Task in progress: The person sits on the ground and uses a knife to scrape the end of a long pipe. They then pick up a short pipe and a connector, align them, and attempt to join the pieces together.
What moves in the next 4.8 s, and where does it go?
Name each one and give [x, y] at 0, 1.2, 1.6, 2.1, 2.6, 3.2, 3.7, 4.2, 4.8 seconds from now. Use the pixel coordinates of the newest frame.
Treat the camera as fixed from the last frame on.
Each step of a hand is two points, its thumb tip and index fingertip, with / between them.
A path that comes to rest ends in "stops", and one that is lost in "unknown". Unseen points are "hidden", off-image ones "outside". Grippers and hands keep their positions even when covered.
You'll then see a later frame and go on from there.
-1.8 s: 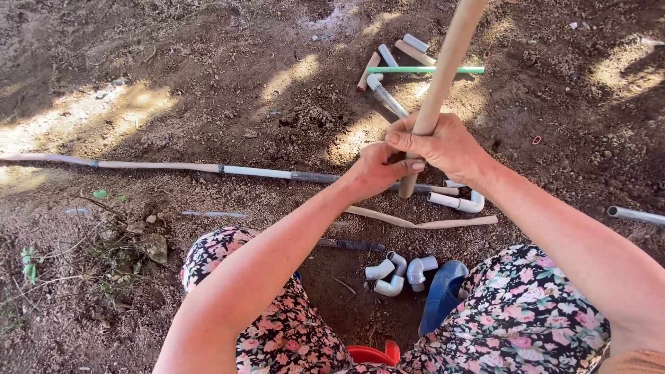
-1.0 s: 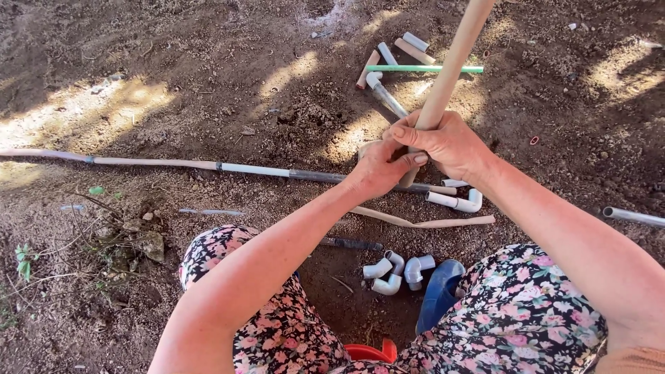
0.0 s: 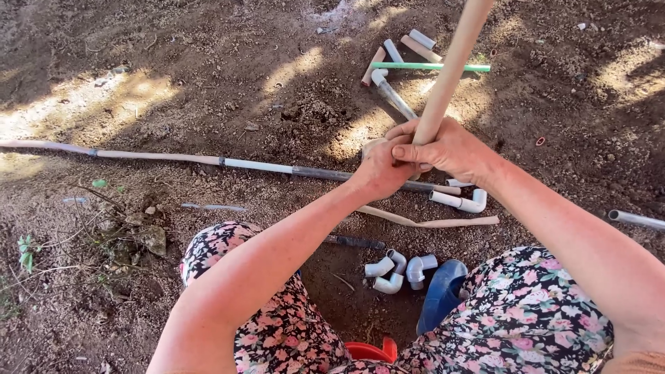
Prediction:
long tan hose with red lining: [449, 77] [460, 76] [465, 81] [479, 79] [481, 78] [500, 80] [496, 80] [501, 89] [487, 88]
left hand: [427, 162]/[423, 152] [424, 175]/[409, 165] [422, 152]/[414, 150] [421, 162]/[415, 152] [424, 158]/[418, 145] [432, 155]/[424, 136] [418, 159]/[411, 140] [419, 155]/[416, 141] [419, 161]/[412, 149]
right hand: [396, 149]/[390, 136] [398, 150]/[394, 135] [391, 144]/[391, 127] [401, 144]/[397, 128] [396, 145]/[395, 125] [402, 135]/[405, 126] [409, 141]/[407, 125] [404, 152]/[397, 129] [400, 159]/[396, 138]

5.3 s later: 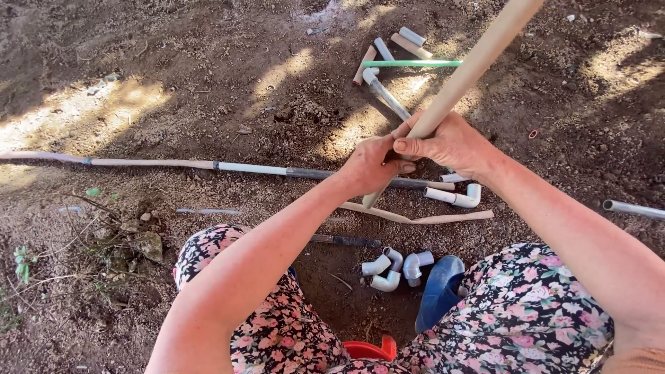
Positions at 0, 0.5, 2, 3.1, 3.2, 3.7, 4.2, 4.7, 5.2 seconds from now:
long tan hose with red lining: [455, 89] [457, 88] [468, 99] [456, 107] [455, 108] [462, 108] [443, 109] [451, 107] [439, 116]
left hand: [415, 169]/[410, 146] [410, 168]/[399, 154] [410, 165]/[410, 145] [404, 166]/[404, 143] [405, 161]/[406, 141] [402, 159]/[399, 151] [414, 161]/[405, 148] stops
right hand: [393, 145]/[393, 135] [384, 148]/[387, 134] [386, 157]/[388, 132] [384, 159]/[384, 128] [380, 163]/[381, 130] [387, 154]/[388, 124] [380, 159]/[382, 129] [381, 156]/[381, 128] [378, 161]/[379, 130]

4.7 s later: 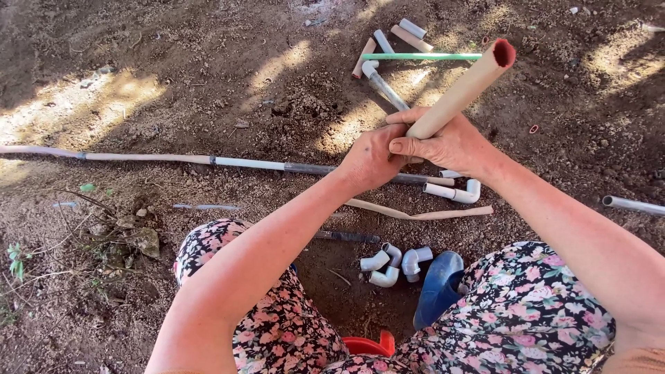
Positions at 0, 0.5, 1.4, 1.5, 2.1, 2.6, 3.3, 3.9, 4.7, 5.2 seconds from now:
long tan hose with red lining: [454, 100] [442, 109] [430, 123] [434, 120] [435, 122] [433, 123] [428, 126] stops
right hand: [383, 150]/[383, 121] [380, 154]/[381, 123] [388, 149]/[386, 125] [388, 147]/[389, 123] [392, 148]/[392, 123] [397, 137]/[397, 114] [397, 138]/[394, 119] [399, 138]/[394, 114] [400, 141]/[398, 117] [399, 147]/[398, 120]

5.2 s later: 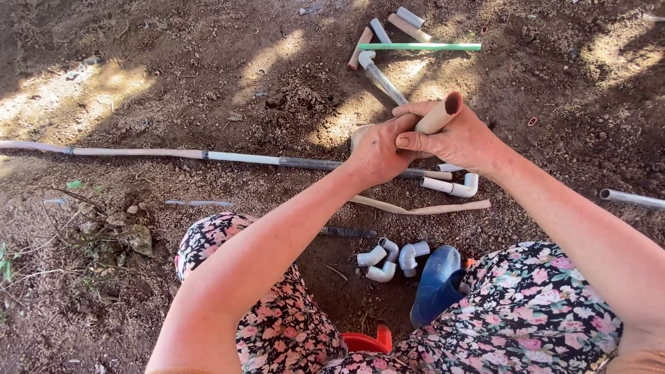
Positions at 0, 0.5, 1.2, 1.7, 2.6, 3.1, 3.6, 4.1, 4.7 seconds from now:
long tan hose with red lining: [431, 123] [427, 123] [424, 126] [383, 139] [387, 122] [394, 117] [382, 114] [381, 108] [431, 141]
left hand: [426, 150]/[416, 133] [423, 154]/[417, 133] [421, 155]/[410, 138] [380, 162]/[375, 152] [386, 152]/[376, 129] [390, 144]/[388, 124] [370, 83]/[363, 78] [395, 126]/[381, 107] [382, 152]/[371, 139]
right hand: [399, 140]/[397, 112] [395, 141]/[392, 117] [390, 143]/[391, 117] [347, 159]/[345, 136] [352, 138]/[354, 111] [361, 139]/[367, 100] [370, 123]/[378, 101] [380, 138]/[391, 113] [396, 155]/[394, 142]

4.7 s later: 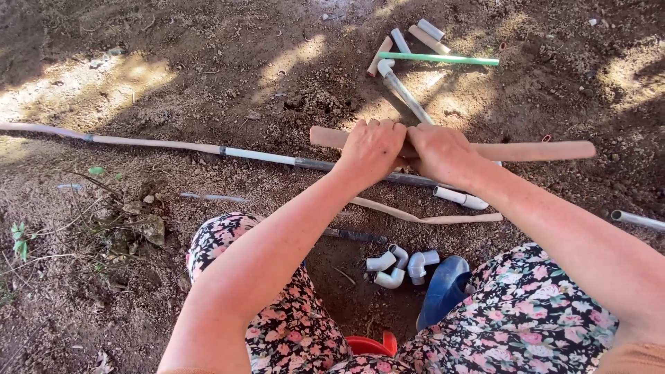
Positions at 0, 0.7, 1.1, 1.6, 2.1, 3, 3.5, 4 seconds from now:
long tan hose with red lining: [452, 151] [464, 145] [452, 158] [457, 159] [452, 145] [446, 143] [449, 162] [455, 152]
left hand: [402, 158]/[392, 145] [394, 139]/[394, 144] [406, 163]/[394, 154] [408, 160]/[396, 153] [408, 172]/[398, 156] [391, 128]/[395, 139] [405, 170]/[398, 153] [403, 158]/[397, 143]
right hand: [416, 162]/[414, 149] [423, 143]/[425, 143] [415, 170]/[419, 159] [421, 169]/[427, 160] [423, 151]/[415, 135] [420, 149]/[420, 137] [410, 175]/[416, 163] [421, 151]/[426, 145]

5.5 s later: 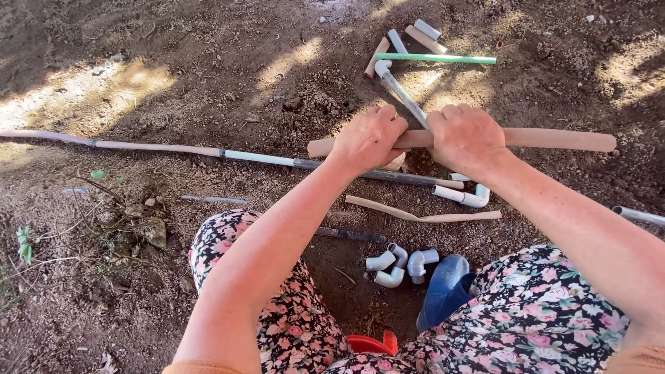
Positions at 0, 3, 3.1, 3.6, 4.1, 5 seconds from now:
long tan hose with red lining: [461, 138] [461, 126] [458, 131] [431, 120] [415, 128] [425, 136]
left hand: [401, 150]/[392, 139] [374, 137]/[377, 113] [376, 140]/[375, 117] [386, 137]/[378, 114] [387, 144]/[378, 123] [399, 152]/[386, 133]
right hand: [435, 135]/[441, 133] [620, 146]/[635, 155] [596, 150]/[607, 143] [461, 136]/[469, 108] [464, 135]/[457, 128] [460, 132]/[458, 129]

